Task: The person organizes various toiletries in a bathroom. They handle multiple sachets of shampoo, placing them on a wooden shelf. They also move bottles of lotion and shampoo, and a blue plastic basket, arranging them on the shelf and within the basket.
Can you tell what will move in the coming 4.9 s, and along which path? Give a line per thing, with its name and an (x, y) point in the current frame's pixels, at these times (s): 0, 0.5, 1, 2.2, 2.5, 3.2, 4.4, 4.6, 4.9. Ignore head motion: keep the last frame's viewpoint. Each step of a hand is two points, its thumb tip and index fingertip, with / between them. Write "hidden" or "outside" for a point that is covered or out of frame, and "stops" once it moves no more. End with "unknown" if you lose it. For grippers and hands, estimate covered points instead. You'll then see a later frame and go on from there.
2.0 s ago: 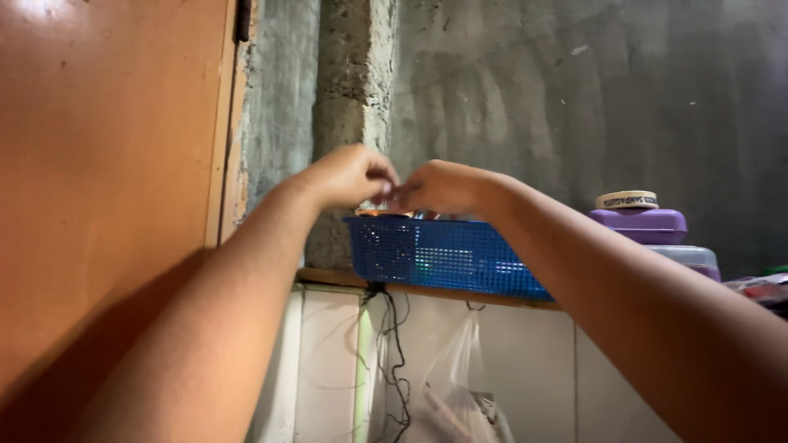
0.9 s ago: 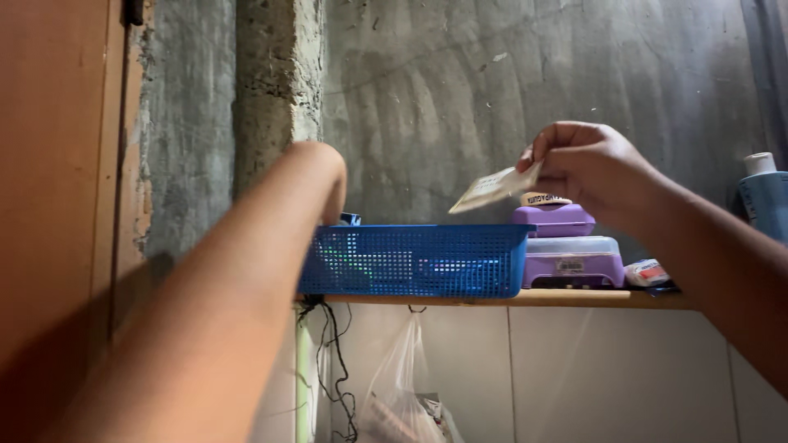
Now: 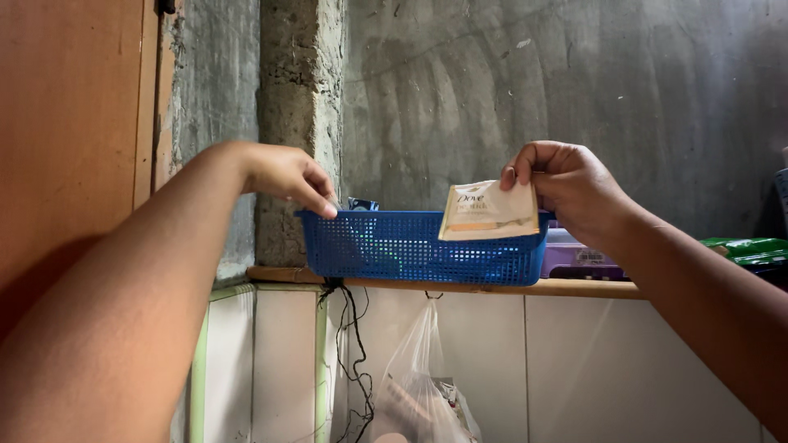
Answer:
cream and silver Dove sachet: (490, 209) (499, 165) (485, 129) hidden hidden hidden hidden hidden hidden
beige sachet with green edge: hidden (357, 147) (470, 139) hidden hidden hidden hidden hidden hidden
blue Bioderm soap box: (363, 207) (363, 207) hidden hidden hidden hidden (364, 175) (380, 146) (432, 118)
cream Dove soap box: hidden hidden hidden hidden hidden hidden hidden (419, 167) (541, 91)
left hand: (330, 212)/(327, 207) (350, 104)/(347, 105) (442, 78)/(461, 95) (605, 165)/(587, 130) (403, 133)/(406, 124) (368, 197)/(375, 193) (366, 162)/(354, 139) (369, 141)/(350, 111) (416, 111)/(404, 80)
right hand: (518, 187)/(520, 181) (517, 150)/(511, 146) (480, 119)/(470, 115) (747, 194)/(715, 197) (725, 205)/(694, 187) (421, 207)/(420, 206) (398, 211)/(406, 198) (425, 155)/(431, 131) (571, 82)/(566, 67)

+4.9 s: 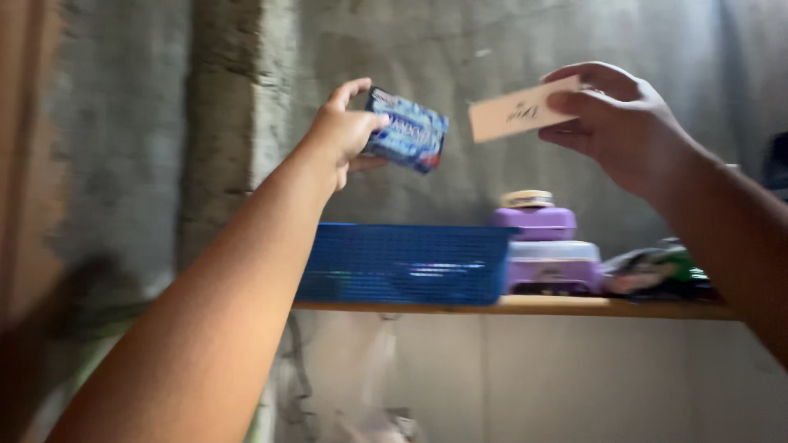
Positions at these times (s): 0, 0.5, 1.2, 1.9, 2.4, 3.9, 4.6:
blue Bioderm soap box: (406, 130) (624, 167) (534, 143) (506, 155) (594, 144) outside outside
cream Dove soap box: (524, 108) (645, 125) (547, 93) (518, 110) (627, 97) outside outside
green Bioderm soap packet: hidden hidden hidden hidden (415, 97) outside outside
left hand: (388, 122)/(376, 87) (584, 96)/(618, 117) (473, 57)/(492, 103) (346, 232)/(339, 231) (425, 59)/(425, 63) outside outside
right hand: (557, 100)/(550, 84) (692, 130)/(676, 105) (552, 128)/(580, 72) (519, 143)/(549, 86) (623, 127)/(662, 83) outside outside

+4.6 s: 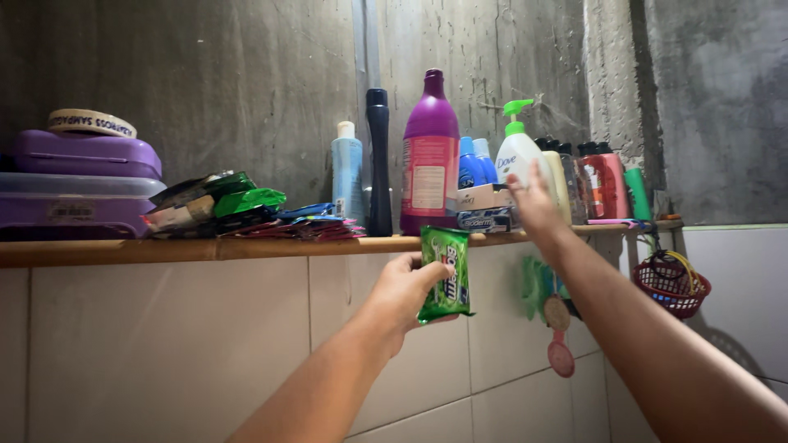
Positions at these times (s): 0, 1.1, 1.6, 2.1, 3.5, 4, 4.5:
green Bioderm soap packet: (445, 273) (527, 225) hidden hidden hidden hidden hidden
tall dark navy shampoo bottle: (378, 162) (378, 162) (378, 162) (378, 162) (378, 162) (389, 145) outside
left hand: (450, 270)/(446, 264) (413, 294)/(403, 256) (332, 266)/(333, 205) outside outside outside outside
right hand: (508, 177)/(533, 157) (531, 242)/(530, 188) (442, 156)/(468, 80) outside (317, 76)/(343, 64) (384, 139)/(417, 135) outside

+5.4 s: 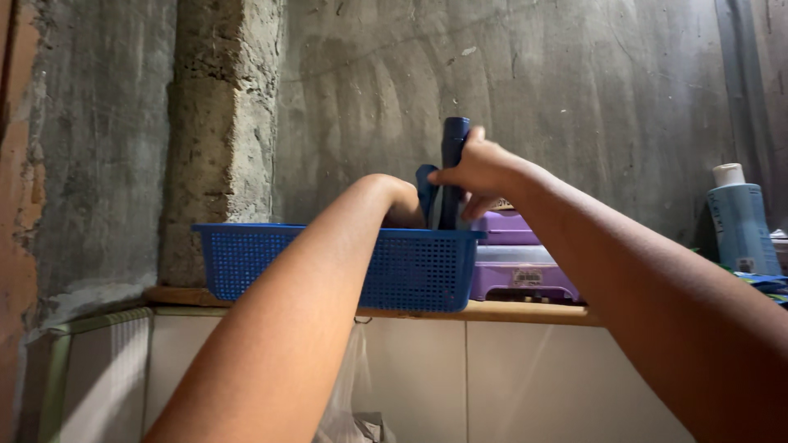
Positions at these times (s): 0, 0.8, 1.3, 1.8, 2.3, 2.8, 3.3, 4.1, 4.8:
blue Selsun shampoo bottle: (426, 203) (428, 208) (433, 210) (434, 215) (430, 210) (427, 183) (445, 202) (438, 207) (437, 212)
tall dark navy shampoo bottle: (453, 185) (454, 187) (466, 187) (469, 188) (458, 186) (442, 185) (465, 193) stops
light blue Lactacyd bottle with white cap: (741, 225) (741, 225) (741, 225) (741, 225) (741, 225) (741, 225) (741, 225) (741, 225) (785, 78)
left hand: (419, 242)/(413, 237) (419, 244)/(414, 239) (420, 241)/(417, 237) (421, 241)/(419, 237) (421, 232)/(417, 225) (416, 191)/(411, 185) (437, 236)/(432, 237) (415, 250)/(414, 240) (407, 255)/(409, 245)
right hand: (434, 177)/(476, 146) (445, 183)/(482, 114) (458, 167)/(506, 122) (469, 167)/(501, 118) (454, 190)/(491, 127) (428, 188)/(460, 131) (461, 202)/(497, 128) (639, 139)/(664, 124) (727, 120)/outside

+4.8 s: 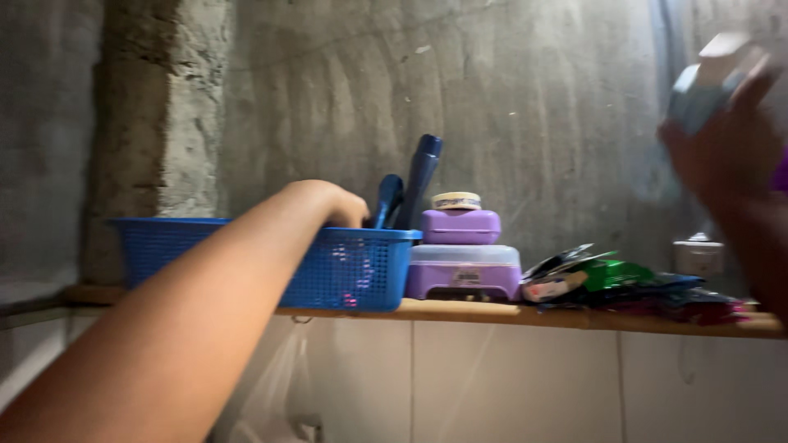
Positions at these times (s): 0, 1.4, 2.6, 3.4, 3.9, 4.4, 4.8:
blue Selsun shampoo bottle: (387, 207) (374, 216) hidden hidden hidden (376, 205) (378, 192)
light blue Lactacyd bottle with white cap: (712, 89) (345, 184) (354, 185) (344, 179) (353, 194) stops
left hand: (352, 250)/(359, 239) (337, 233)/(341, 220) (363, 234)/(362, 221) (332, 231)/(330, 220) (338, 236)/(335, 224) (342, 236)/(338, 225) (352, 237)/(347, 226)
right hand: (664, 128)/(754, 80) (353, 176)/(382, 103) (360, 166)/(413, 105) (350, 178)/(378, 121) (378, 161)/(390, 145) (380, 216)/(395, 164) (370, 205)/(393, 151)

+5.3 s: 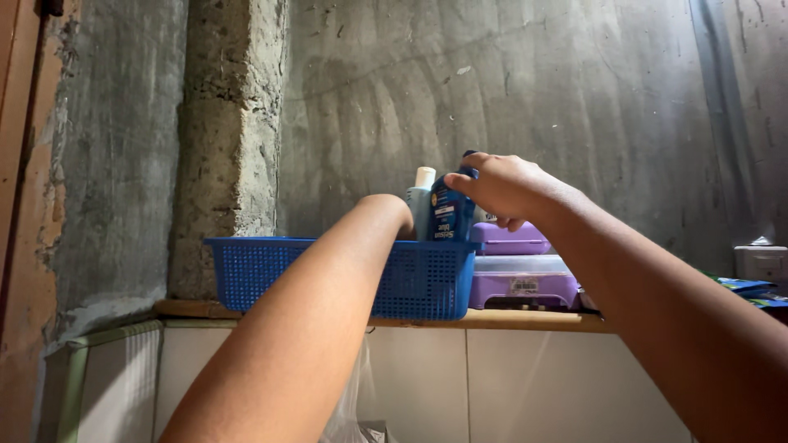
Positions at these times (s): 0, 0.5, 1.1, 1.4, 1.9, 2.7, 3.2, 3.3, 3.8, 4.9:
blue Bioderm soap box: hidden hidden hidden hidden hidden outside outside outside (770, 162) hidden
blue Selsun shampoo bottle: (452, 212) (465, 210) (503, 197) stops
left hand: (416, 247)/(405, 238) (412, 247)/(400, 239) (401, 219)/(381, 213) (410, 145)/(402, 145) (640, 231)/(615, 237) outside outside outside (770, 108)/(670, 133) (265, 211)/(271, 213)
right hand: (447, 182)/(463, 164) (451, 183)/(489, 204) (504, 129)/(525, 161) (566, 146)/(581, 169) outside outside outside outside (777, 230)/outside (302, 225)/(332, 220)

